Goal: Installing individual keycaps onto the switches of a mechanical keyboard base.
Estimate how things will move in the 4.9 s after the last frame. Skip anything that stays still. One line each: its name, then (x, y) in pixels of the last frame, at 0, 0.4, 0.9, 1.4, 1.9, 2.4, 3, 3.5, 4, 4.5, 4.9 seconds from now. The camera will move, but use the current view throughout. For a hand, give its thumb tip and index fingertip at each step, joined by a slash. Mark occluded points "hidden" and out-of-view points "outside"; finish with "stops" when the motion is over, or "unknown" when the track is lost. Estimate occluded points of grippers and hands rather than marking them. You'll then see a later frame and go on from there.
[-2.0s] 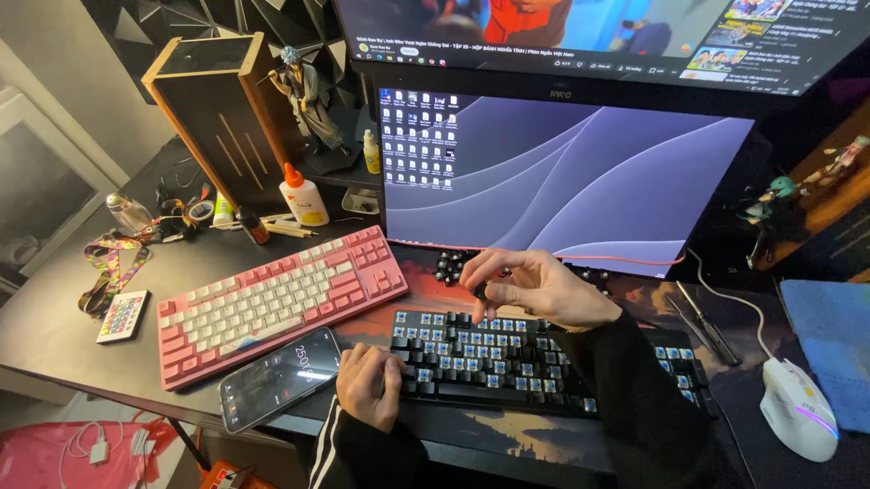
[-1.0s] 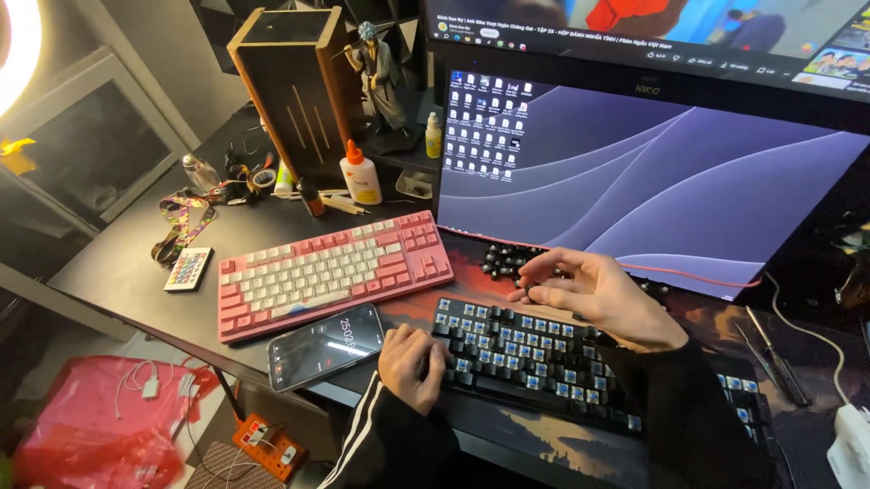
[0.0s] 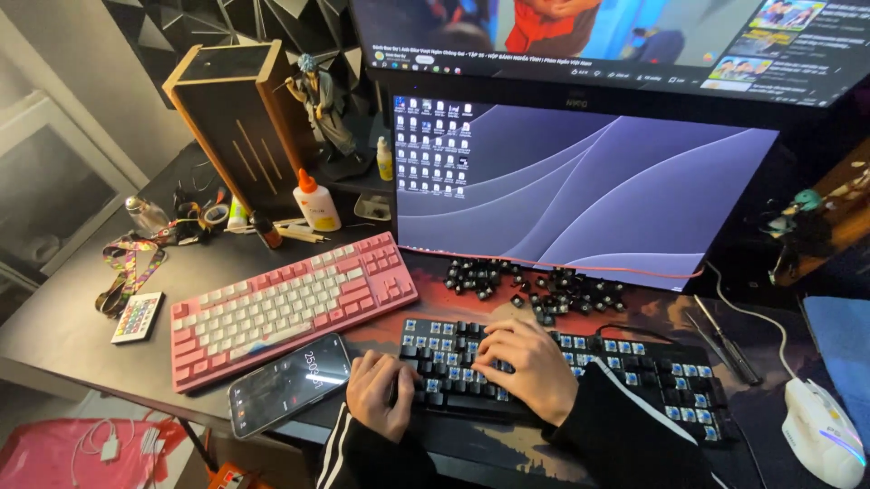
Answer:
black keycap: hidden hidden hidden (463, 285) (466, 282) (495, 276) (490, 290) (475, 343) (469, 367) stops
left hand: (406, 369)/(414, 383) (406, 369)/(414, 382) (408, 370)/(414, 385) (407, 370)/(413, 384) (408, 370)/(414, 383) (407, 369)/(414, 384) (408, 370)/(415, 385) (412, 372)/(417, 384) (421, 379)/(427, 369) (418, 373)/(425, 363) (418, 372)/(425, 369)
right hand: (474, 369)/(486, 369) (474, 377)/(481, 369) (492, 293)/(483, 277) (463, 292)/(463, 289) (460, 297)/(469, 284) (491, 292)/(496, 277) (481, 306)/(489, 288) (472, 361)/(478, 352) (474, 378)/(467, 366) (470, 377)/(466, 365) (472, 380)/(479, 382)

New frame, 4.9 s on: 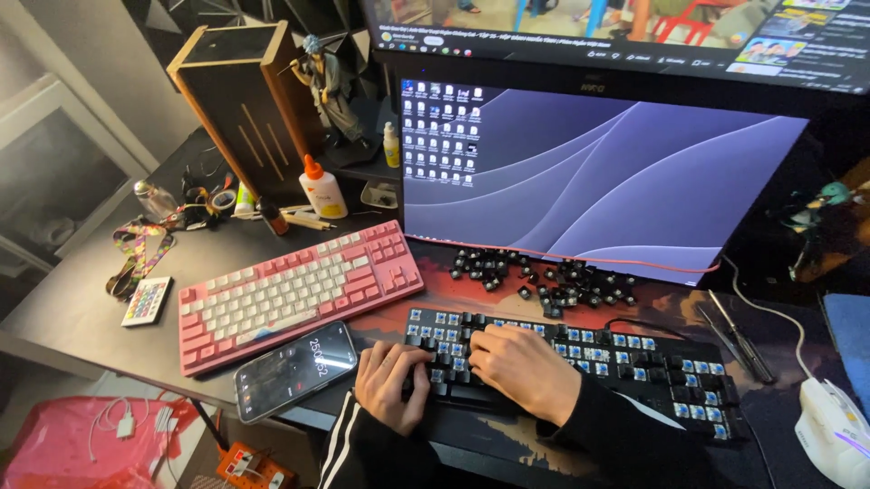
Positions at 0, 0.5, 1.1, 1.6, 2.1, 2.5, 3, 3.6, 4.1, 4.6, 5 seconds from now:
black keycap: hidden hidden hidden hidden hidden (491, 291) (490, 291) (491, 298) (491, 326) (496, 330) (494, 334)
left hand: (422, 362)/(428, 360) (423, 363)/(429, 361) (433, 372)/(442, 349) (432, 371)/(440, 358) (431, 369)/(438, 362) stops
right hand: (476, 371)/(483, 373) (476, 375)/(488, 373) (517, 280)/(507, 271) (504, 282)/(498, 278) (500, 285)/(492, 276) (497, 294)/(494, 288) (498, 296)/(490, 293) (493, 304)/(500, 297) (485, 338)/(497, 329) (492, 339)/(502, 334) (488, 343)/(501, 338)

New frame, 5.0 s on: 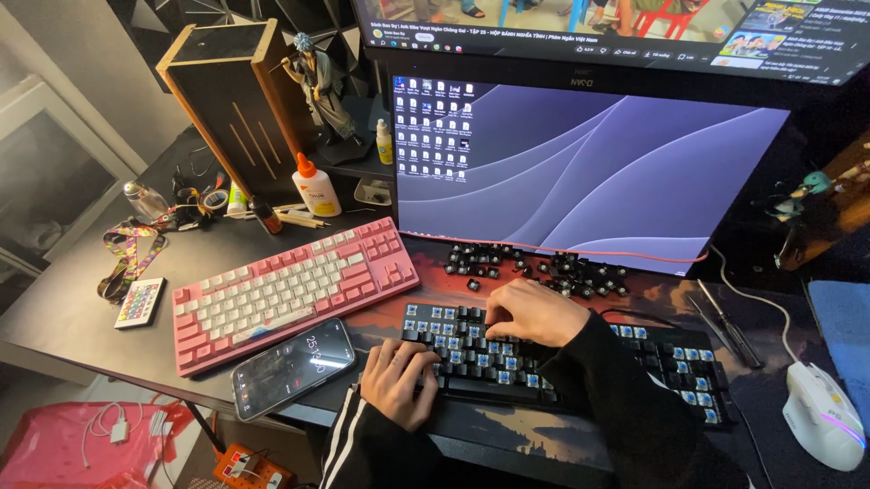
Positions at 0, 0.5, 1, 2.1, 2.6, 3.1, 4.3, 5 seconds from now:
black keycap: (489, 327) hidden hidden (504, 267) (520, 291) (495, 287) (507, 346) (496, 352)
right hand: (484, 337)/(496, 332) (484, 330)/(494, 331) (484, 334)/(501, 325) (508, 275)/(488, 245) (522, 301)/(520, 286) (498, 290)/(472, 284) (508, 356)/(505, 340) (495, 361)/(497, 353)

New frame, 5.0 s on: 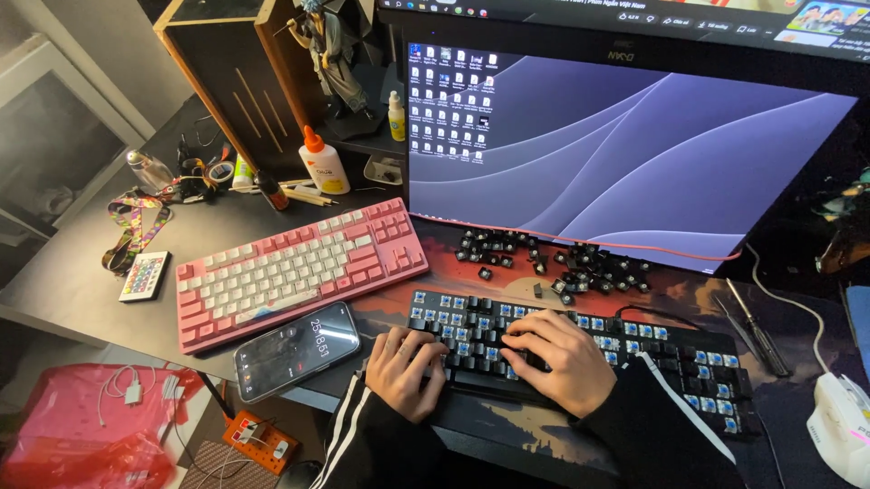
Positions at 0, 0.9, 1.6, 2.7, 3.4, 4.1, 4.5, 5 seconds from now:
black keycap: (537, 289) (537, 289) (534, 290) (541, 282) (521, 340) (522, 344) hidden hidden
right hand: (505, 354)/(507, 346) (553, 277)/(549, 252) (528, 299)/(529, 291) (529, 298)/(526, 289) (522, 352)/(516, 336) (527, 353)/(521, 343) (541, 306)/(534, 281) (497, 263)/(496, 247)

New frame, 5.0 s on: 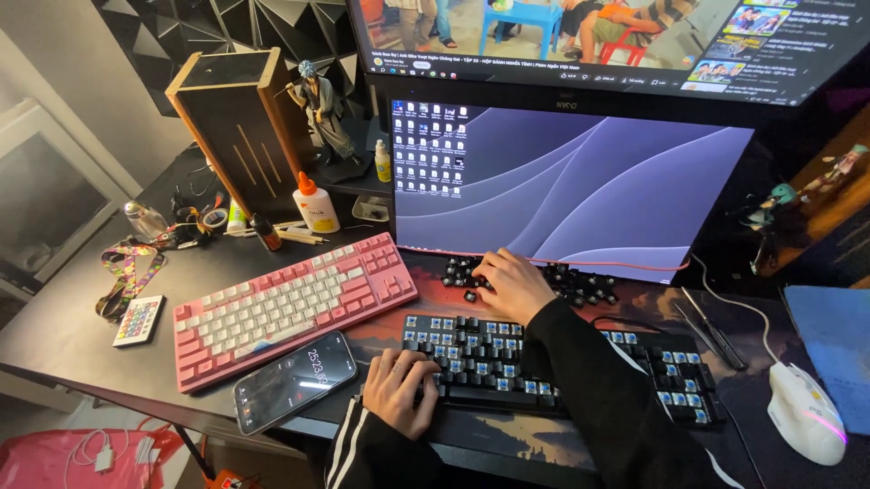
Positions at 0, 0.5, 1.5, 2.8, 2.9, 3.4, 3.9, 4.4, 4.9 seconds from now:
black keycap: hidden (481, 285) (491, 284) (527, 364) (525, 368) (507, 373) hidden hidden hidden
right hand: (479, 287)/(477, 273) (480, 290)/(479, 281) (490, 295)/(482, 274) (523, 372)/(532, 361) (522, 379)/(530, 364) (506, 379)/(511, 369) (515, 378)/(510, 365) (515, 377)/(509, 362) (507, 389)/(508, 369)

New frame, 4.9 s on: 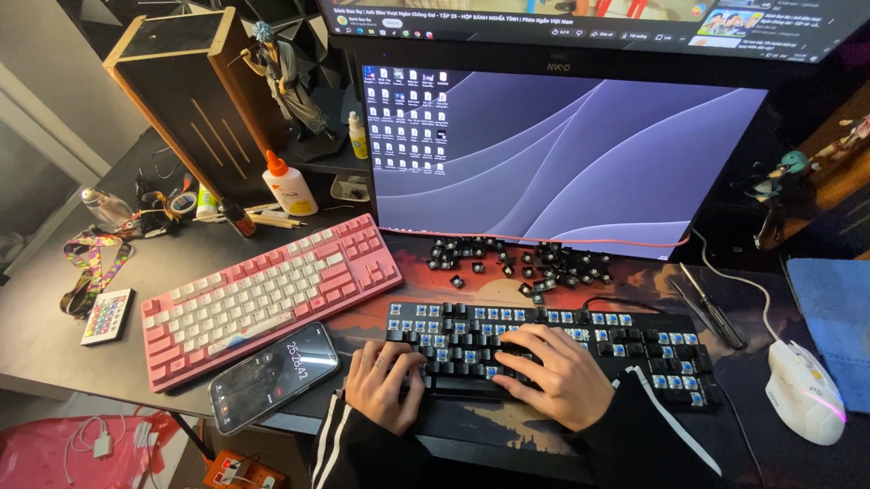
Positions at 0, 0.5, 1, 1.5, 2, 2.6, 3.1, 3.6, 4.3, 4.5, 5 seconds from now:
black keycap: hidden hidden (472, 263) (508, 284) (528, 289) (612, 319) (607, 335) (606, 334) (604, 310) (603, 312) (596, 312)
right hand: (497, 378)/(497, 357) (506, 352)/(507, 348) (479, 270)/(468, 261) (516, 276)/(501, 285) (532, 303)/(525, 291) (617, 331)/(607, 314) (613, 339)/(605, 335) (615, 340)/(607, 332) (611, 324)/(599, 305) (611, 320)/(598, 306) (606, 319)/(596, 308)

